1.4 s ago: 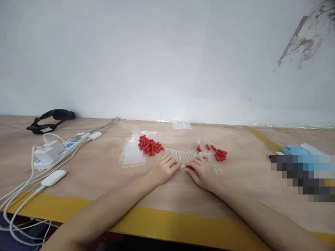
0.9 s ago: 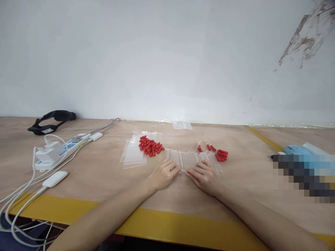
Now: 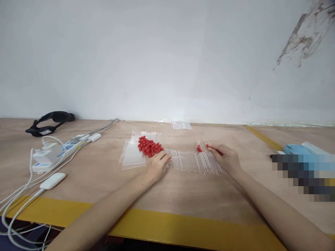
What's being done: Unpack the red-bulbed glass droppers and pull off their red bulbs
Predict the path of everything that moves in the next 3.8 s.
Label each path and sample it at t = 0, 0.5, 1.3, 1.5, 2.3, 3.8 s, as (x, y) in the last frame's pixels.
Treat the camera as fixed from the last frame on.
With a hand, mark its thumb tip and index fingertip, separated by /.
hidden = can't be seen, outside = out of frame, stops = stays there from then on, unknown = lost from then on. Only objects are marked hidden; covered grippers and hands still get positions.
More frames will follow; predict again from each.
clear glass dropper tube: (172, 158) (188, 159) hidden hidden hidden hidden
red rubber bulb: (210, 147) (221, 145) (224, 148) (223, 148) (222, 151) (222, 151)
glass dropper with red bulb: (211, 147) (211, 147) (211, 147) (211, 147) (211, 147) (184, 171)
left hand: (169, 159)/(171, 159) (185, 161)/(189, 163) (182, 172)/(185, 165) (182, 172)/(185, 163) (182, 172)/(184, 163) (181, 172)/(180, 172)
right hand: (211, 149)/(209, 147) (222, 147)/(223, 146) (224, 145)/(222, 148) (224, 143)/(221, 147) (209, 144)/(214, 146) (191, 173)/(187, 172)

